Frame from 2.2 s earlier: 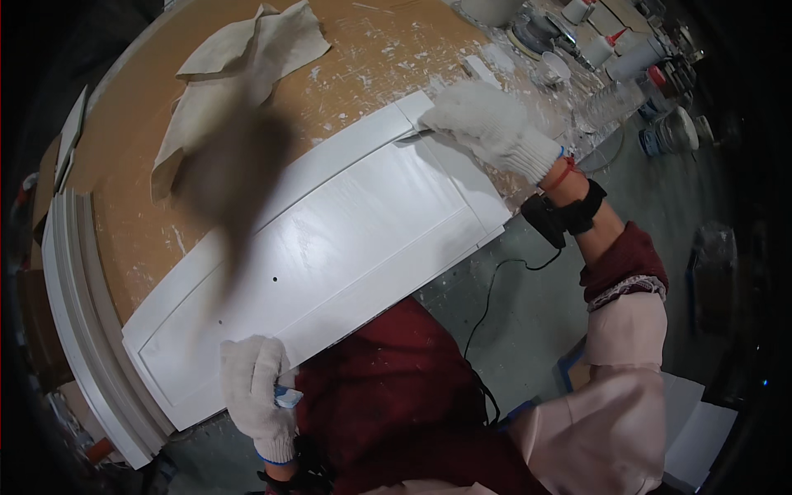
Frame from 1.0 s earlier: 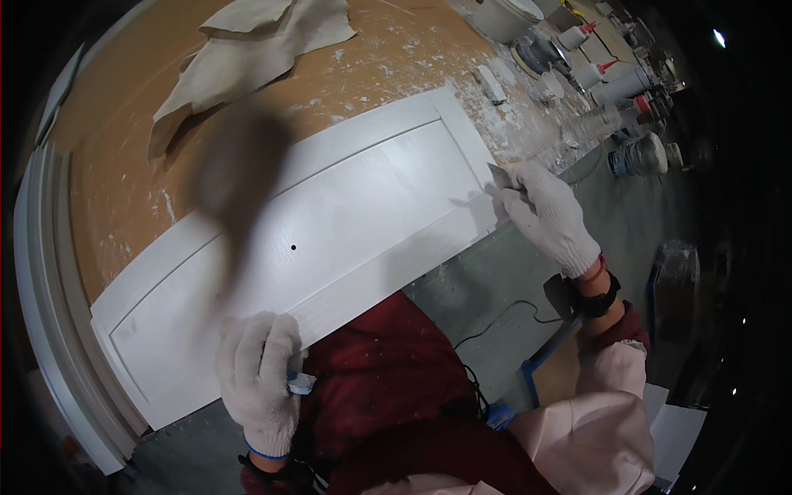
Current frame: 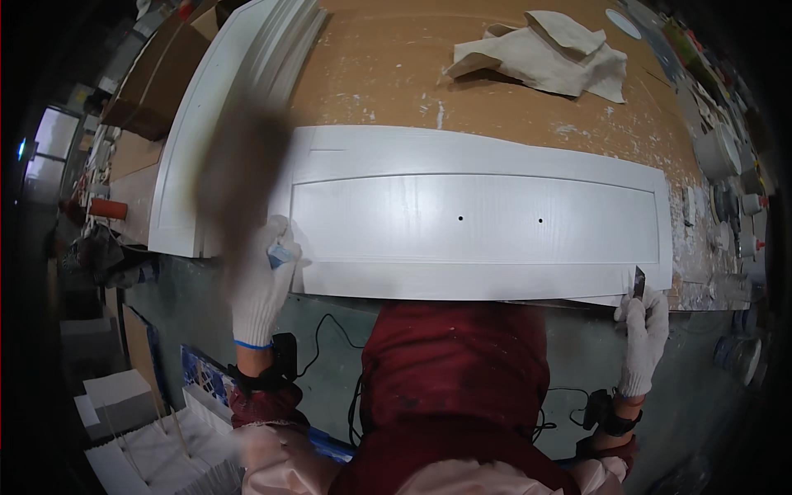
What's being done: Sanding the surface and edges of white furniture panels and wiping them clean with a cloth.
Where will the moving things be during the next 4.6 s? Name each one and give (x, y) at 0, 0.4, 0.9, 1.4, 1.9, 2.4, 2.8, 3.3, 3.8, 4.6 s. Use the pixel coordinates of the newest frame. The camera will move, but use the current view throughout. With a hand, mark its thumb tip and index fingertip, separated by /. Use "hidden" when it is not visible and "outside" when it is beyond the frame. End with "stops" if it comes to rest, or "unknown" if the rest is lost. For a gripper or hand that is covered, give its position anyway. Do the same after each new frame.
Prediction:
white furniture panel with two holes: (493, 220) (504, 208) (515, 206) (560, 208) (552, 204) (566, 205) (539, 186) (528, 187) stops
small metal scraper blade: (639, 282) (632, 232) (614, 173) (607, 181) (632, 244) (634, 231) (496, 100) (485, 94) (483, 99) (477, 93)
folded blue sandpaper piece: (277, 255) (268, 262) (323, 335) (527, 416) (521, 365) (508, 303) (493, 249) (514, 251) stops
left hand: (291, 254)/(276, 226) (283, 260)/(263, 230) (349, 335)/(333, 296) (524, 392)/(548, 377) (548, 305)/(565, 288) (594, 307)/(594, 287) (484, 229)/(495, 189) (486, 225)/(501, 187) (485, 228)/(496, 190) (496, 235)/(506, 187)
right hand: (633, 300)/(630, 297) (630, 250)/(623, 248) (619, 188)/(613, 191) (618, 192)/(616, 189) (650, 270)/(651, 259) (629, 271)/(639, 264) (511, 116)/(507, 107) (493, 106)/(496, 98) (491, 111)/(489, 103) (486, 105)/(491, 98)

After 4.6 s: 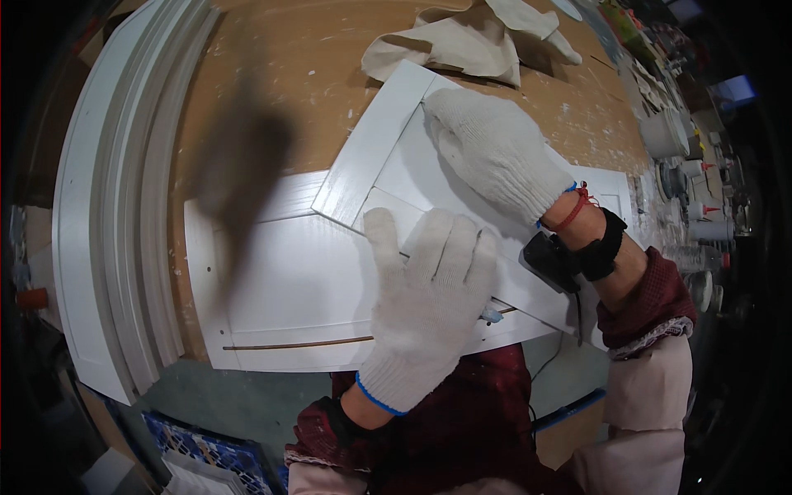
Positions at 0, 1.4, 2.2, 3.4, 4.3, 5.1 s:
white furniture panel with two holes: (493, 218) (493, 218) (493, 218) (508, 228) (482, 222) (482, 222)
small metal scraper blade: (426, 106) (426, 110) (418, 122) (374, 189) stops
folded blue sandpaper piece: (491, 314) (487, 316) (489, 313) (465, 324) (462, 331) (468, 342)
left hand: (468, 289)/(479, 238) (461, 289)/(475, 240) (470, 271)/(478, 240) (453, 292)/(461, 268) (449, 297)/(466, 255) (464, 309)/(460, 267)
right hand: (440, 123)/(442, 110) (436, 129)/(431, 115) (431, 137)/(437, 132) (401, 204)/(396, 193) (397, 169)/(389, 166) (400, 174)/(390, 173)

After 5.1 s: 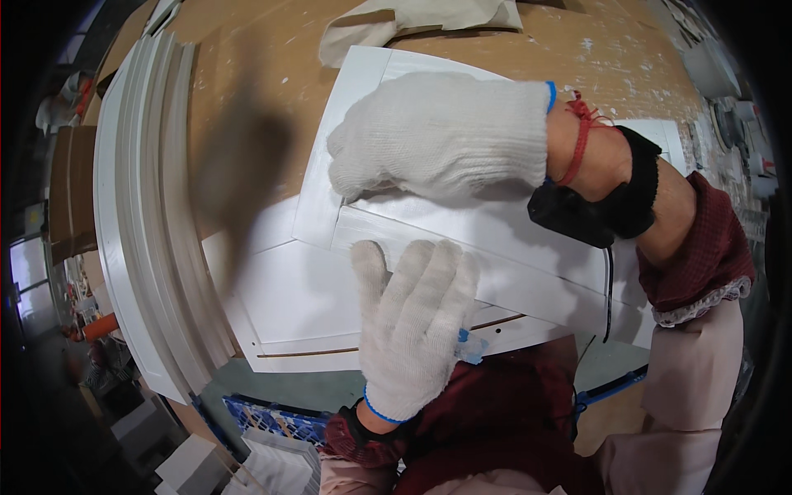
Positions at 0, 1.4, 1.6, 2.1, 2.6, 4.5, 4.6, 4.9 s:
small metal scraper blade: (346, 200) (408, 210) (396, 207) (359, 192) (356, 199) (395, 88) stops
folded blue sandpaper piece: (470, 348) (487, 344) (487, 342) stops
left hand: (472, 308)/(460, 266) (467, 304)/(470, 272) (467, 303)/(469, 275) (457, 298)/(462, 285) (456, 298)/(463, 282) (458, 301)/(460, 260) stops
right hand: (374, 174)/(365, 174) (460, 258)/(429, 216) (448, 249)/(411, 208) (410, 223)/(381, 192) (408, 224)/(377, 197) (403, 103)/(410, 88) stops

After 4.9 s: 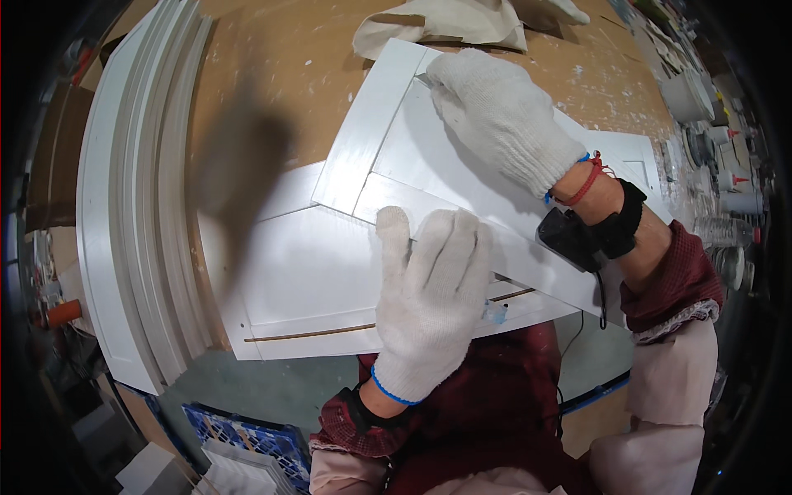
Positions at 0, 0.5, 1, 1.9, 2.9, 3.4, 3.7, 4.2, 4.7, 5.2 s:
white furniture panel with two holes: (497, 199) (497, 199) (497, 199) (497, 199) (578, 223) (573, 223) (581, 230) (569, 246) (578, 238) (592, 233)
small metal scraper blade: (424, 79) (425, 81) (403, 121) hidden (666, 291) (635, 235) (629, 293) (612, 310) (627, 268) (638, 225)
folded blue sandpaper piece: (495, 312) (496, 309) (494, 313) (487, 345) (483, 329) (561, 339) (543, 344) (501, 321) (500, 325) (527, 331)
left hand: (465, 282)/(476, 231) (465, 280)/(478, 228) (463, 281)/(477, 232) (469, 304)/(468, 267) (502, 287)/(505, 262) (565, 301)/(576, 279) (537, 308)/(566, 279) (500, 289)/(499, 251) (491, 291)/(515, 253) (524, 299)/(555, 270)
right hand: (433, 91)/(437, 81) (433, 88)/(435, 77) (425, 124)/(423, 109) (534, 243)/(515, 210) (664, 305)/(669, 290) (645, 249)/(643, 236) (640, 313)/(635, 297) (616, 321)/(621, 296) (547, 269)/(542, 243) (633, 250)/(634, 247)

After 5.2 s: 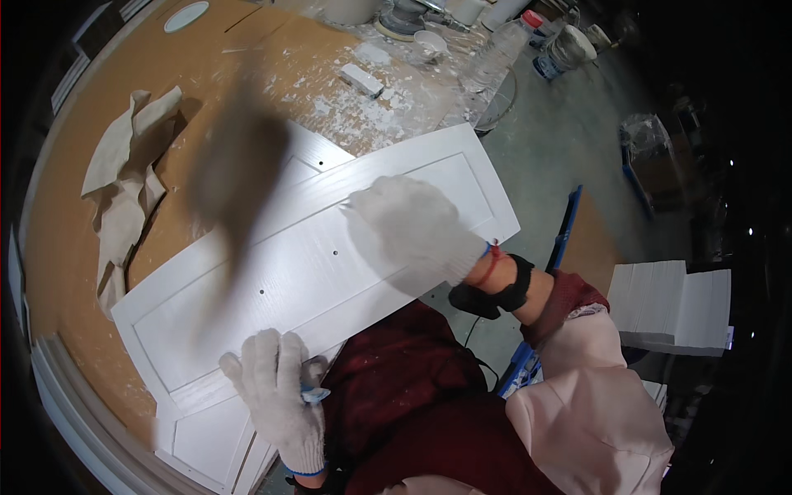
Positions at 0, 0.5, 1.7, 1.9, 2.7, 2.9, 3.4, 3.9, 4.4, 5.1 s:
small metal scraper blade: (346, 205) (483, 201) (484, 181) (458, 194) (441, 177) (373, 267) (421, 214) (390, 156) (389, 158) (396, 164)
folded blue sandpaper piece: (314, 395) (343, 377) (344, 382) (343, 383) (344, 377) (342, 378) (346, 382) (349, 378) (356, 370) (346, 376)
left hand: (302, 369)/(288, 344) (331, 346)/(314, 322) (326, 354)/(314, 326) (324, 356)/(312, 326) (324, 352)/(319, 322) (324, 355)/(317, 321) (352, 366)/(318, 332) (334, 352)/(316, 333) (324, 344)/(322, 329) (327, 352)/(317, 324)
right hand: (360, 231)/(364, 223) (487, 214)/(486, 215) (491, 193)/(489, 188) (468, 209)/(469, 205) (443, 198)/(440, 185) (411, 273)/(397, 259) (444, 224)/(424, 206) (402, 172)/(394, 157) (400, 175)/(397, 166) (418, 167)/(403, 158)

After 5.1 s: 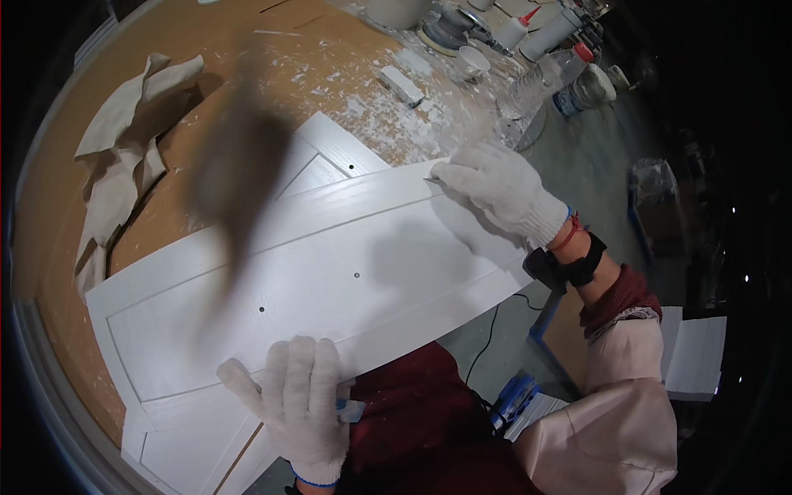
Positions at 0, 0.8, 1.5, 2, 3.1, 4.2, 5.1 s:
white furniture panel with two holes: (314, 290) (314, 290) (314, 290) (314, 290) (314, 290) (314, 290) (323, 273)
small metal scraper blade: (432, 179) (430, 185) (432, 183) (432, 178) (456, 134) (331, 171) (495, 166)
folded blue sandpaper piece: (350, 410) (346, 409) (347, 412) (348, 414) (356, 404) (358, 395) (327, 402)
left hand: (328, 380)/(323, 349) (322, 373)/(317, 347) (328, 375)/(321, 348) (326, 376)/(323, 348) (331, 372)/(327, 352) (335, 363)/(328, 349) (327, 366)/(312, 351)
right hand: (455, 186)/(440, 174) (453, 194)/(437, 181) (443, 188)/(428, 178) (442, 185)/(432, 175) (460, 143)/(458, 132) (337, 184)/(343, 172) (509, 173)/(503, 160)

